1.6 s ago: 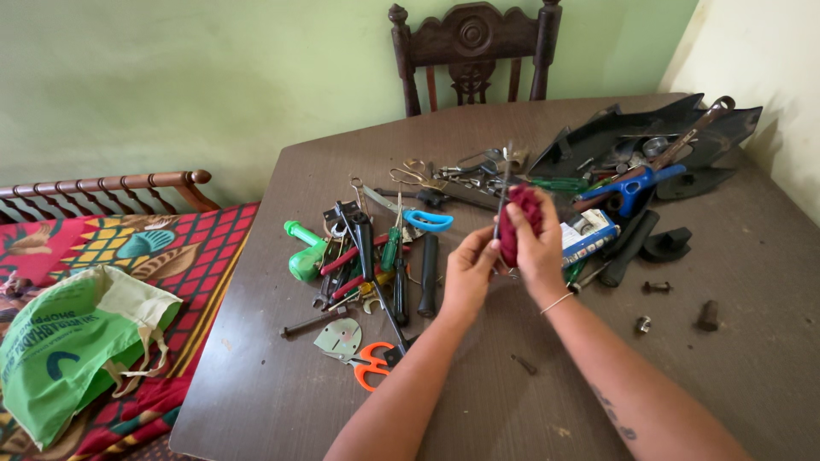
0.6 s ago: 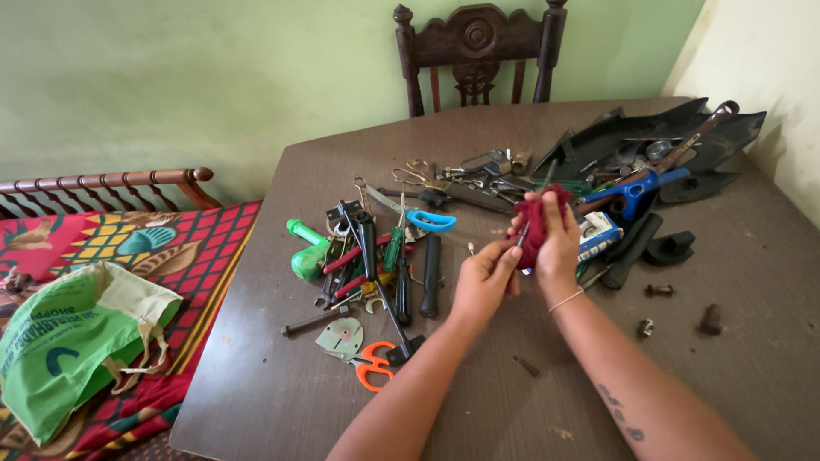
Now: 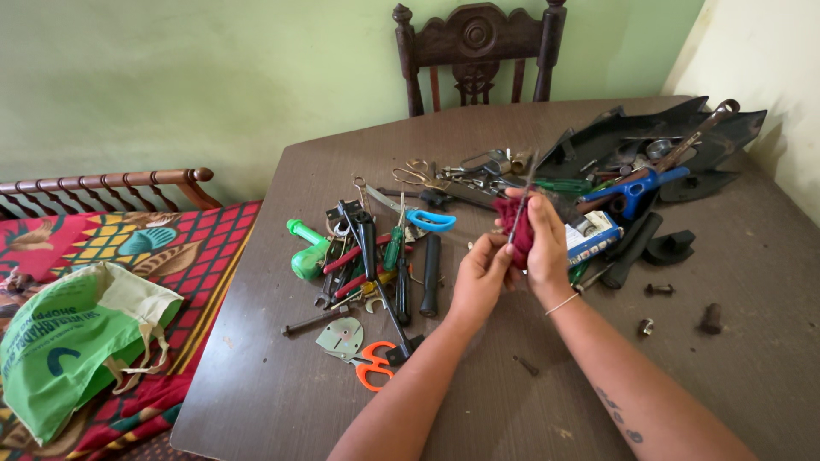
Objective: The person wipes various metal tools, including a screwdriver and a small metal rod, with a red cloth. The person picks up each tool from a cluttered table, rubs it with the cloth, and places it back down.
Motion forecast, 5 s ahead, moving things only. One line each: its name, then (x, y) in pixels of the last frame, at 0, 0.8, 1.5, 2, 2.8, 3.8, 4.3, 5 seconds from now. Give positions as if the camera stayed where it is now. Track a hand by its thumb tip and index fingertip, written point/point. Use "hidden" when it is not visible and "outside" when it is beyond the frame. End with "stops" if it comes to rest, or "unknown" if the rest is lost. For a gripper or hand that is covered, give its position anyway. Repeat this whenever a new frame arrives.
red cloth: (515, 228) (525, 231) (522, 232) (523, 227) (536, 231) (522, 236) (522, 232) (522, 226)
thin metal rod: (521, 206) (531, 211) (522, 211) (518, 209) (539, 216) (517, 219) (509, 217) (510, 205)
left hand: (508, 247)/(514, 249) (513, 248)/(513, 258) (519, 259)/(516, 248) (515, 266)/(500, 255) (521, 270)/(519, 259) (517, 274)/(506, 265) (510, 267)/(502, 256) (501, 260)/(502, 242)
right hand: (534, 202)/(515, 194) (540, 196)/(521, 197) (524, 199)/(518, 198) (512, 207)/(517, 193) (568, 192)/(550, 204) (523, 205)/(519, 209) (514, 208)/(515, 209) (510, 212)/(517, 199)

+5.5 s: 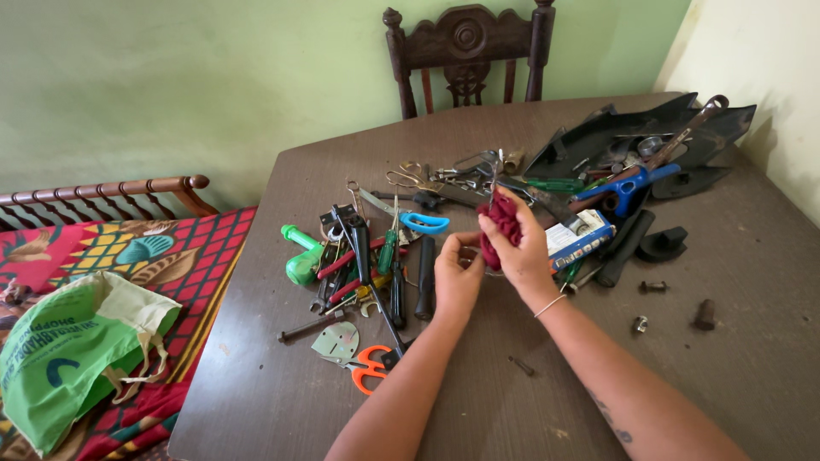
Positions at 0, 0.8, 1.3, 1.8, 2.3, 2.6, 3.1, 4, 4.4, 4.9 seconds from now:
red cloth: (498, 228) (512, 232) (511, 232) (512, 231) (517, 228) (530, 226) (512, 234) stops
thin metal rod: (491, 204) (507, 209) (505, 209) (507, 209) (515, 208) (525, 220) (511, 214) (501, 215) (502, 215) (508, 214)
left hand: (486, 254)/(483, 241) (493, 248)/(497, 250) (493, 246)/(499, 253) (498, 254)/(499, 248) (492, 246)/(500, 239) (499, 246)/(501, 258) (493, 243)/(493, 246) (487, 244)/(493, 246) (491, 255)/(492, 245) (492, 257)/(482, 251)
right hand: (483, 221)/(496, 190) (504, 208)/(498, 206) (502, 208)/(499, 208) (502, 210)/(500, 204) (510, 205)/(516, 187) (539, 194)/(535, 182) (514, 204)/(507, 200) (499, 211)/(498, 203) (500, 212)/(501, 203) (503, 209)/(506, 203)

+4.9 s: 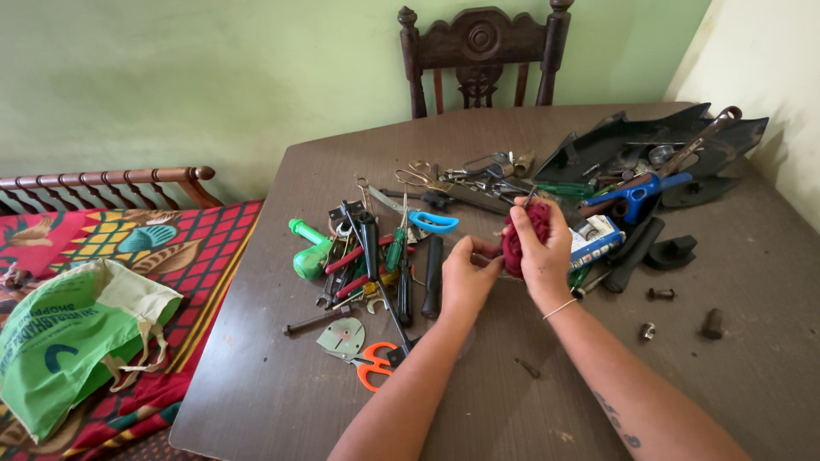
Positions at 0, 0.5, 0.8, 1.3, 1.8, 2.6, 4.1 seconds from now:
red cloth: (523, 236) (519, 235) (497, 236) (494, 232) (538, 218) (522, 226) (501, 237)
thin metal rod: (520, 215) (513, 207) (488, 201) (491, 194) (532, 205) (515, 205) (483, 207)
left hand: (502, 258)/(492, 252) (504, 255)/(506, 244) (484, 243)/(483, 235) (474, 237)/(482, 228) (515, 262)/(513, 243) (499, 241)/(508, 278) (478, 237)/(478, 240)
right hand: (516, 210)/(518, 205) (514, 214)/(512, 207) (489, 236)/(489, 202) (482, 234)/(499, 192) (531, 206)/(541, 185) (516, 206)/(520, 182) (491, 224)/(489, 213)

